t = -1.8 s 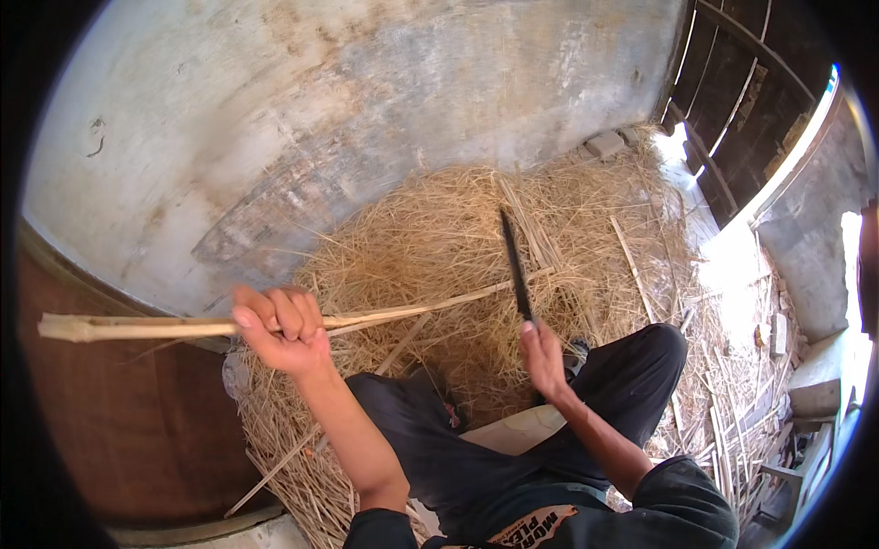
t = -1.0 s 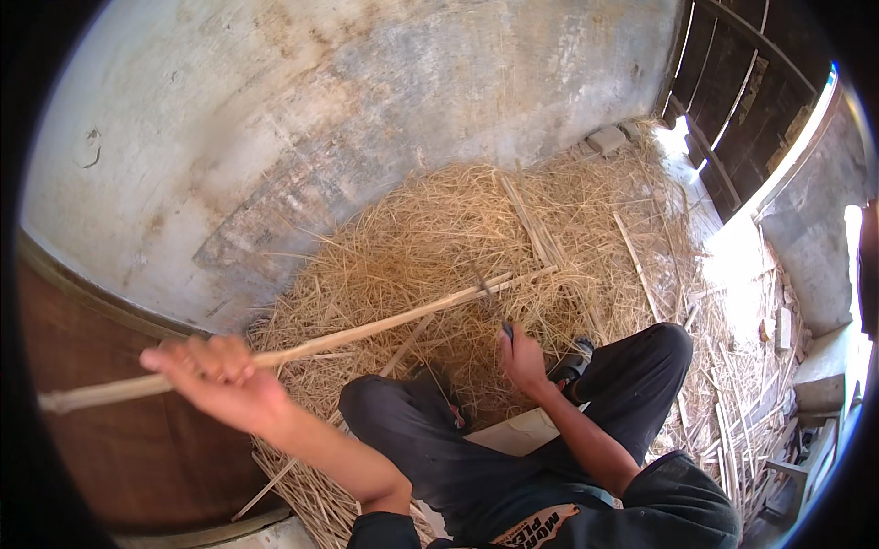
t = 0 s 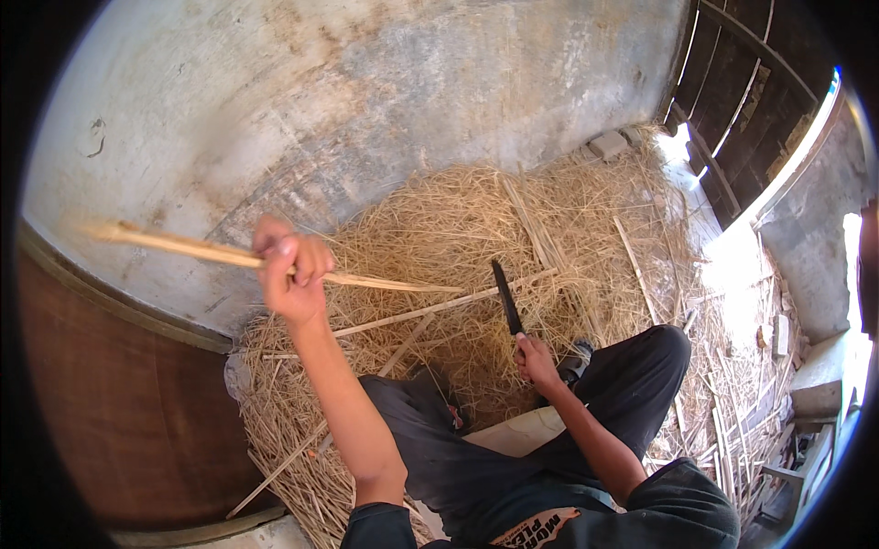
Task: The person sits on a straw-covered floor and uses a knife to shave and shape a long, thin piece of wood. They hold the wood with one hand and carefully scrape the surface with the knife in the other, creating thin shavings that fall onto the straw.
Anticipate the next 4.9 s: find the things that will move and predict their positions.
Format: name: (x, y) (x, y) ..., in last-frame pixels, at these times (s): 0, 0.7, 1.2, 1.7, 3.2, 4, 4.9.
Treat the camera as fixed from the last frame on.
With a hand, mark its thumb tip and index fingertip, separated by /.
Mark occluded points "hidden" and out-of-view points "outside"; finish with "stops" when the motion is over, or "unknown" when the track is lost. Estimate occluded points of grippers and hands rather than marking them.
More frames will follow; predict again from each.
long split bamboo strip: (250, 259) (277, 244) (281, 239) (280, 240) (266, 261) (275, 255) (274, 265)
large black knife: (508, 305) (443, 292) (444, 309) (468, 256) (488, 324) (461, 233) (449, 285)
left hand: (280, 237)/(285, 251) (320, 234)/(317, 251) (336, 227)/(329, 248) (344, 227)/(334, 254) (324, 254)/(324, 254) (335, 253)/(331, 235) (348, 272)/(339, 253)
right hand: (518, 336)/(519, 351) (460, 328)/(462, 334) (450, 325)/(460, 321) (455, 309)/(456, 310) (496, 349)/(500, 363) (470, 283)/(460, 303) (464, 311)/(468, 331)

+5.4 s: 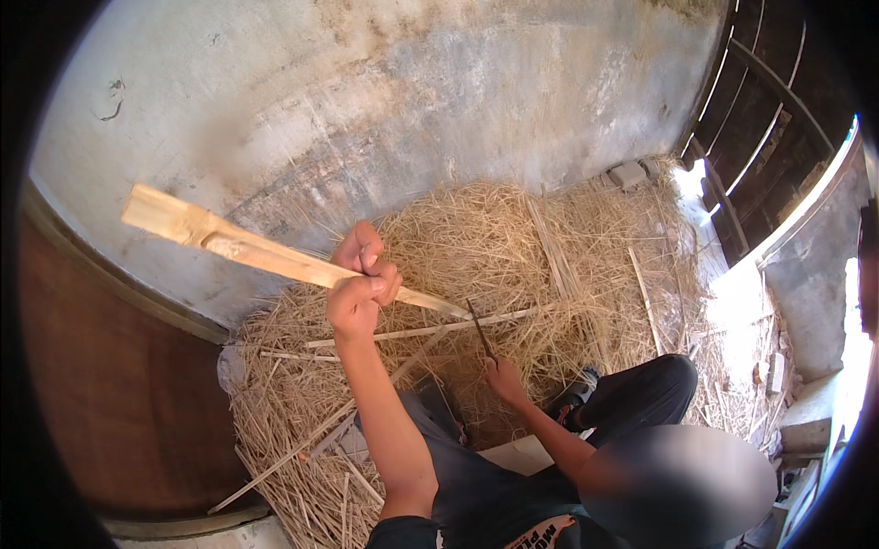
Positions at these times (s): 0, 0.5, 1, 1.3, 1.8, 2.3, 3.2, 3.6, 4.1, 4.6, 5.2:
long split bamboo strip: (305, 268) (301, 275) (270, 298) (298, 373) (291, 439) (319, 421) (354, 369) (410, 336) (438, 320) (460, 345) (515, 382)
large black knife: (482, 336) (510, 245) (483, 325) (469, 335) (512, 330) (537, 333) stops
red utility knife: hidden hidden hidden hidden hidden hidden (580, 413) (590, 418) (621, 397) (665, 308) (694, 294)
left hand: (374, 278)/(362, 262) (372, 285)/(357, 269) (318, 295)/(303, 285) (208, 395)/(187, 383) (160, 512)/(148, 505) (166, 494)/(154, 485) (187, 426)/(175, 415) (196, 391)/(194, 383) (209, 386)/(212, 391) (242, 428)/(252, 440) (283, 450)/(278, 440)
right hand: (485, 357)/(488, 362) (509, 300)/(495, 318) (489, 356)/(489, 365) (477, 345)/(482, 347) (505, 361)/(516, 356) (707, 350)/(688, 341) (584, 424)/(587, 418) (587, 432)/(589, 422) (615, 408)/(619, 407) (653, 317)/(644, 311) (677, 289)/(675, 290)

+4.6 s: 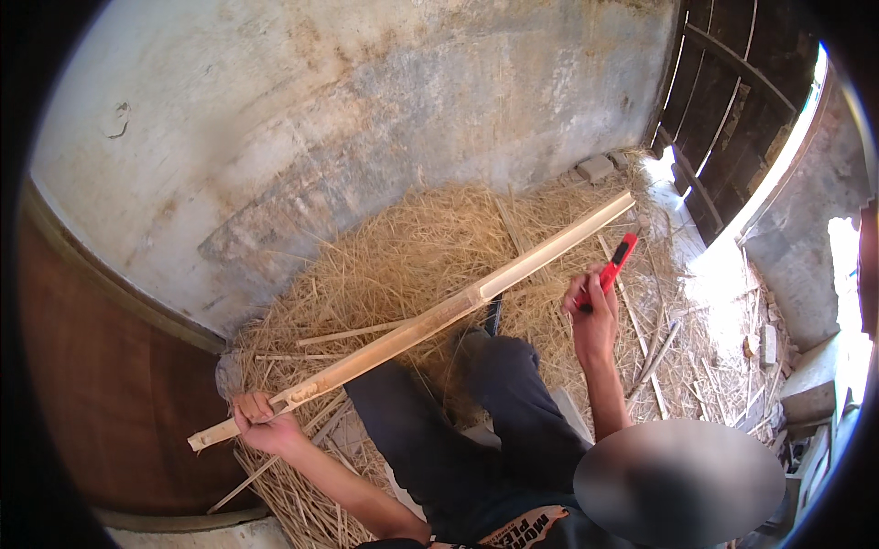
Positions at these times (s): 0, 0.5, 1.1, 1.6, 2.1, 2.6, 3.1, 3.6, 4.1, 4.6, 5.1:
long split bamboo strip: (426, 324) (459, 334) (489, 303) (496, 316) (491, 298) (484, 292) (493, 297) (494, 306) (496, 305) (497, 309) (474, 311)
red utility knife: (611, 269) (630, 248) (638, 220) (614, 237) (521, 332) (519, 323) (516, 325) (515, 330) (517, 329) (534, 300) (569, 275)
left hand: (231, 405)/(240, 416) (267, 421)/(263, 412) (408, 425)/(378, 395) (453, 368)/(452, 378) (452, 365)/(461, 383) (456, 370)/(466, 383) (458, 377)/(465, 390) (456, 390)/(463, 403) (457, 393)/(463, 405) (457, 405)/(462, 416) (444, 395)/(457, 408)
right hand: (598, 278)/(590, 274) (609, 243)/(610, 246) (604, 214)/(613, 215) (615, 236)/(584, 244) (522, 349)/(525, 319) (516, 336)/(515, 311) (510, 339)/(512, 311) (514, 341)/(516, 313) (514, 340)/(520, 311) (544, 299)/(552, 280) (573, 276)/(579, 273)

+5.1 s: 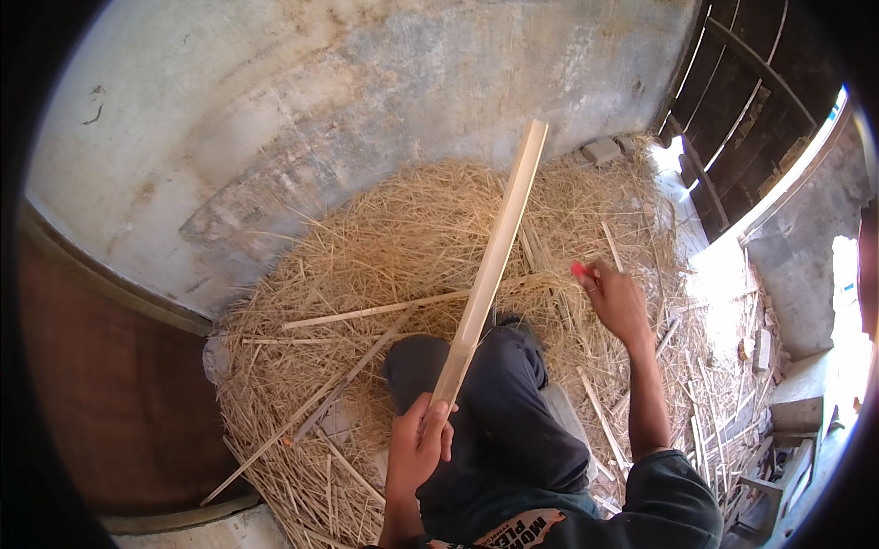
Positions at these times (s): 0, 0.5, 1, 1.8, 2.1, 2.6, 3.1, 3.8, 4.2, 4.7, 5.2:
long split bamboo strip: (477, 310) (499, 306) (508, 304) (500, 302) (497, 313) (479, 325) (505, 326) (467, 305) (482, 317) (490, 309) (509, 302)
red utility knife: (580, 272) (598, 259) (531, 340) (531, 317) (533, 305) (608, 245) (574, 266) (521, 250) (541, 261) (557, 253) (547, 355)
left hand: (441, 403)/(455, 415) (457, 394)/(470, 401) (464, 397)/(472, 402) (458, 406)/(464, 419) (456, 416)/(461, 426) (440, 413)/(452, 425) (487, 398)/(464, 382) (606, 426)/(618, 415) (437, 325)/(430, 296) (488, 361)/(464, 326) (487, 370)/(480, 333)
right hand: (585, 274)/(590, 270) (594, 268)/(594, 259) (521, 354)/(529, 328) (524, 329)/(528, 310) (544, 294)/(547, 278) (592, 241)/(581, 241) (540, 266)/(540, 279) (484, 254)/(489, 266) (508, 259)/(514, 271) (519, 248)/(525, 260) (532, 370)/(539, 337)

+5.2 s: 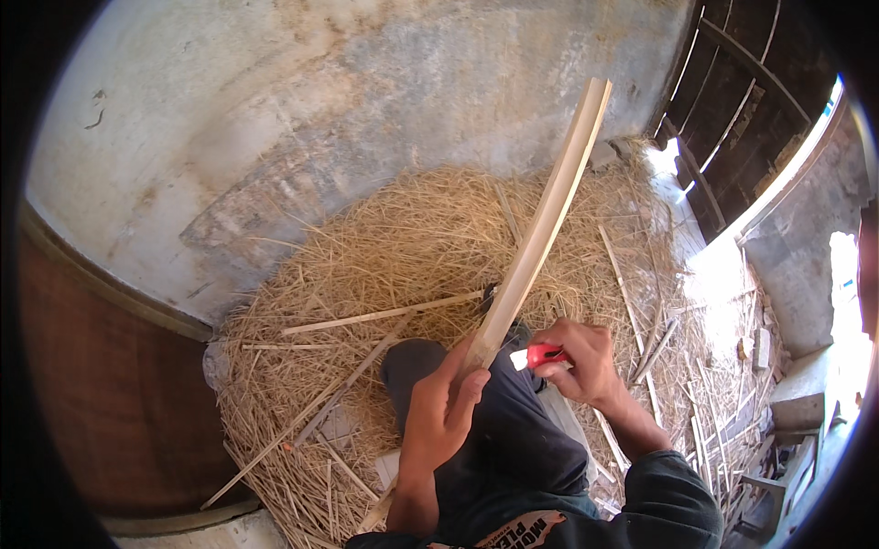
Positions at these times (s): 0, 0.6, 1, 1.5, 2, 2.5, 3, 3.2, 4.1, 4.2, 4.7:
long split bamboo strip: (505, 305) (511, 296) (513, 331) (508, 316) (508, 316) (506, 315) (499, 331) (489, 348) (505, 321) stops
red utility knife: (543, 355) (517, 361) (578, 266) (545, 335) (527, 352) (527, 345) (565, 280) (636, 224) (523, 355) stops
left hand: (484, 371)/(477, 335) (504, 372)/(492, 345) (507, 385)/(493, 367) (493, 382)/(491, 367) (504, 379)/(486, 367) (496, 381)/(480, 378) (487, 395)/(470, 392) (477, 415)/(457, 418) (490, 380)/(475, 383) (490, 379)/(476, 383) (482, 385)/(469, 390)
right hand: (528, 371)/(535, 339) (512, 374)/(517, 341) (567, 282)/(576, 266) (533, 347)/(541, 324) (518, 367)/(526, 340) (520, 358)/(530, 331) (557, 286)/(568, 269) (624, 232)/(625, 235) (514, 369)/(523, 346) stops

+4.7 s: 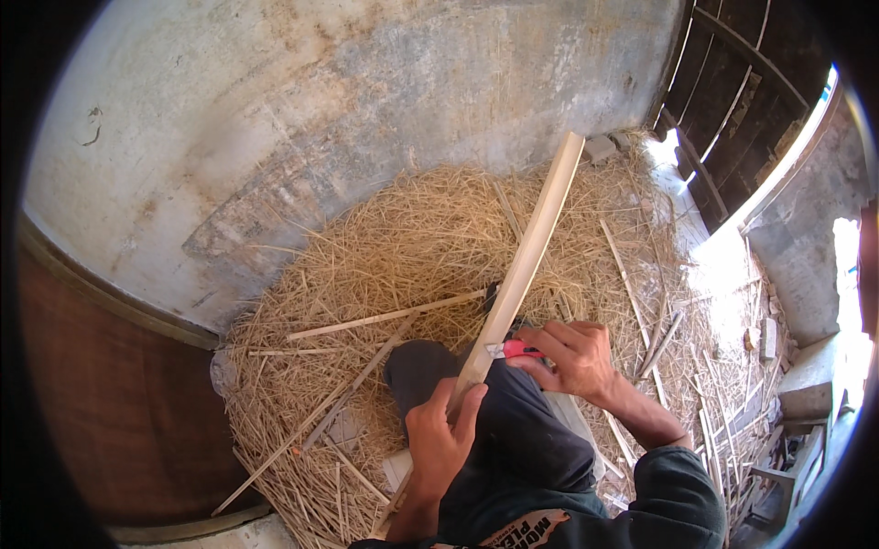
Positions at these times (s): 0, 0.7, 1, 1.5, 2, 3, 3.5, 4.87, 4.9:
long split bamboo strip: (499, 321) (497, 324) (497, 324) (491, 338) (488, 338) (474, 337) (496, 329) (496, 372) (495, 372)
red utility knife: (519, 350) (519, 348) (522, 346) (539, 315) (538, 312) (575, 285) (519, 347) (622, 206) (634, 188)
left hand: (482, 385)/(470, 391) (478, 392)/(467, 397) (476, 395)/(466, 398) (472, 406)/(460, 412) (467, 408)/(456, 415) (457, 406)/(450, 417) (476, 392)/(464, 406) (465, 438)/(452, 450) (461, 439)/(450, 451)
right hand: (512, 362)/(522, 339) (514, 360)/(525, 334) (516, 360)/(528, 333) (531, 327)/(544, 305) (529, 327)/(544, 302) (565, 295)/(567, 285) (513, 362)/(520, 339) (616, 201)/(618, 200) (626, 195)/(628, 194)

